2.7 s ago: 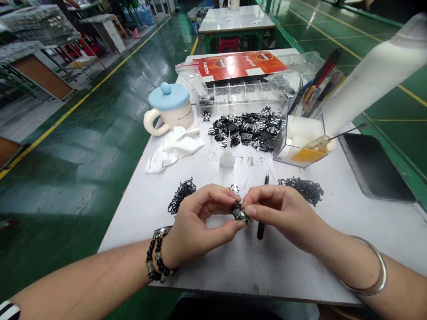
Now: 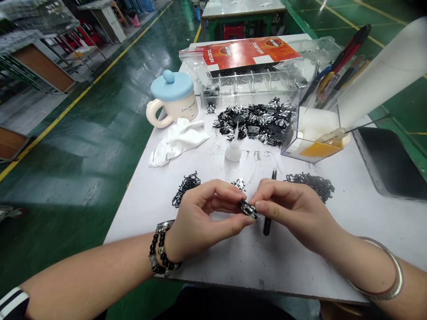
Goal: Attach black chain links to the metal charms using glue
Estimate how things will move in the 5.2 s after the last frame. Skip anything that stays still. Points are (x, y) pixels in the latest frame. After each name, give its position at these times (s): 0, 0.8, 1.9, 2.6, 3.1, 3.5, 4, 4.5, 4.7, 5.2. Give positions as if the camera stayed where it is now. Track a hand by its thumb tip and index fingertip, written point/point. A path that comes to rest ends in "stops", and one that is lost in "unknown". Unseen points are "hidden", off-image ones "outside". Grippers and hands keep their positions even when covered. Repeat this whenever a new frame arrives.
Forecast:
black and silver metal charm: (248, 210) (248, 208) (249, 216) (252, 221) stops
left hand: (249, 227)/(245, 204) (250, 227)/(245, 206) (248, 230)/(249, 210) (253, 238)/(253, 213) (254, 239)/(254, 215) (253, 238)/(254, 215) (250, 235)/(250, 212) (249, 234)/(249, 212) (251, 236)/(250, 212) (249, 234)/(255, 211)
right hand: (252, 206)/(252, 211) (253, 204)/(253, 211) (257, 213)/(254, 215) (261, 221)/(260, 224) (264, 220)/(260, 222) (261, 218)/(259, 221) (257, 216)/(253, 217) (257, 215)/(253, 216) (258, 218)/(254, 218) (256, 220)/(257, 220)

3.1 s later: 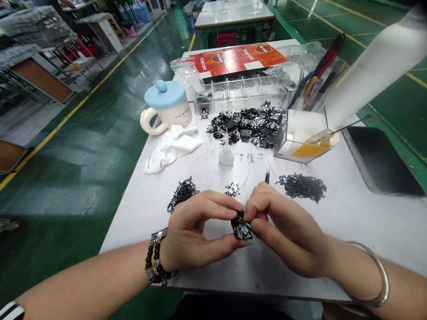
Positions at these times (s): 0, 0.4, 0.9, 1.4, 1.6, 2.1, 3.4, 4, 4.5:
black and silver metal charm: (242, 227) (241, 226) (240, 223) (240, 224) (240, 223) (240, 225) (245, 219) stops
left hand: (244, 243)/(241, 219) (244, 242)/(241, 219) (242, 239)/(238, 217) (240, 238)/(237, 217) (242, 240)/(238, 217) (240, 238)/(243, 216) (249, 236)/(246, 215) stops
right hand: (253, 223)/(249, 226) (250, 222)/(248, 225) (246, 220)/(243, 221) (246, 219)/(243, 220) (247, 222)/(244, 222) (246, 224)/(246, 224) (247, 215)/(247, 220) stops

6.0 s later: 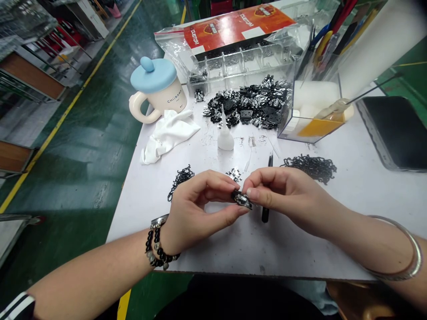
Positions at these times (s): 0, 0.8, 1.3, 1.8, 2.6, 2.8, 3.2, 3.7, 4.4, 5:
black and silver metal charm: (242, 199) (240, 199) (240, 199) (241, 204) (244, 192) (245, 190) (248, 194) (249, 201) (240, 203) (242, 191)
left hand: (247, 213)/(240, 193) (247, 214)/(236, 196) (247, 213)/(235, 195) (244, 218)/(238, 199) (241, 204)/(247, 185) (238, 203)/(245, 182) (245, 212)/(248, 185) (249, 215)/(259, 196) (238, 214)/(245, 194) (241, 203)/(241, 181)
right hand: (242, 192)/(243, 200) (238, 192)/(242, 200) (241, 195)/(244, 201) (242, 208)/(249, 208) (249, 201)/(252, 208) (249, 200)/(255, 208) (243, 202)/(253, 193) (244, 208)/(259, 197) (244, 212)/(242, 200) (246, 193)/(255, 199)

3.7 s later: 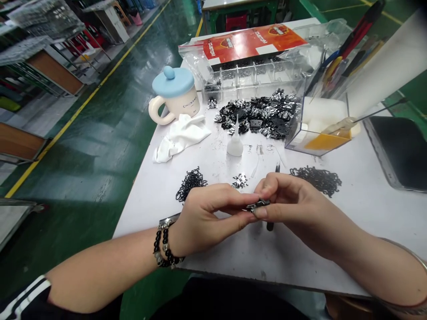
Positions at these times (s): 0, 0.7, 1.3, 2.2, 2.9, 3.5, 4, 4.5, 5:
black and silver metal charm: (257, 205) (249, 206) (250, 196) (248, 199) (249, 207) (248, 206) (249, 204) (250, 204) (253, 209)
left hand: (256, 219)/(267, 201) (246, 216)/(255, 198) (249, 206)/(250, 186) (239, 213)/(245, 185) (251, 206)/(238, 194) (245, 200)/(244, 204) (247, 196)/(240, 203) (247, 196)/(244, 202) (244, 214)/(258, 201)
right hand: (252, 210)/(267, 202) (251, 215)/(251, 204) (255, 198)/(262, 204) (262, 203)/(252, 201) (251, 201)/(264, 213) (252, 190)/(267, 216) (252, 189)/(267, 219) (263, 201)/(259, 198) (264, 213)/(256, 210)

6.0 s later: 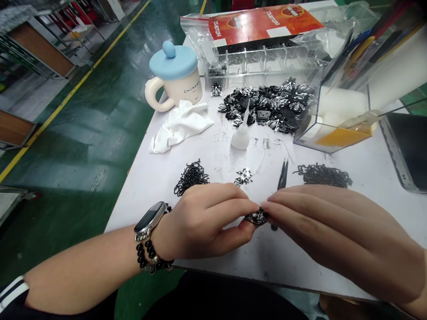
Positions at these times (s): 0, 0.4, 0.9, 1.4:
left hand: (251, 218)/(267, 214) (251, 218)/(267, 216) (252, 221)/(263, 214) (247, 228)/(258, 223)
right hand: (294, 231)/(262, 215) (296, 240)/(260, 221) (280, 227)/(261, 202) (263, 233)/(261, 207)

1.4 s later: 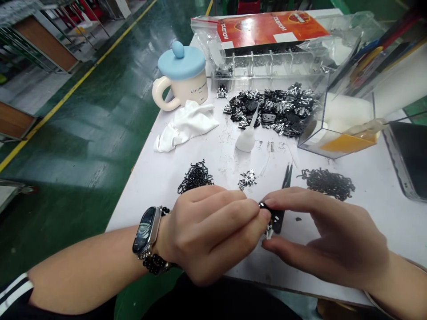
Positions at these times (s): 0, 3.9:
left hand: (256, 230)/(265, 225) (245, 207)/(261, 214)

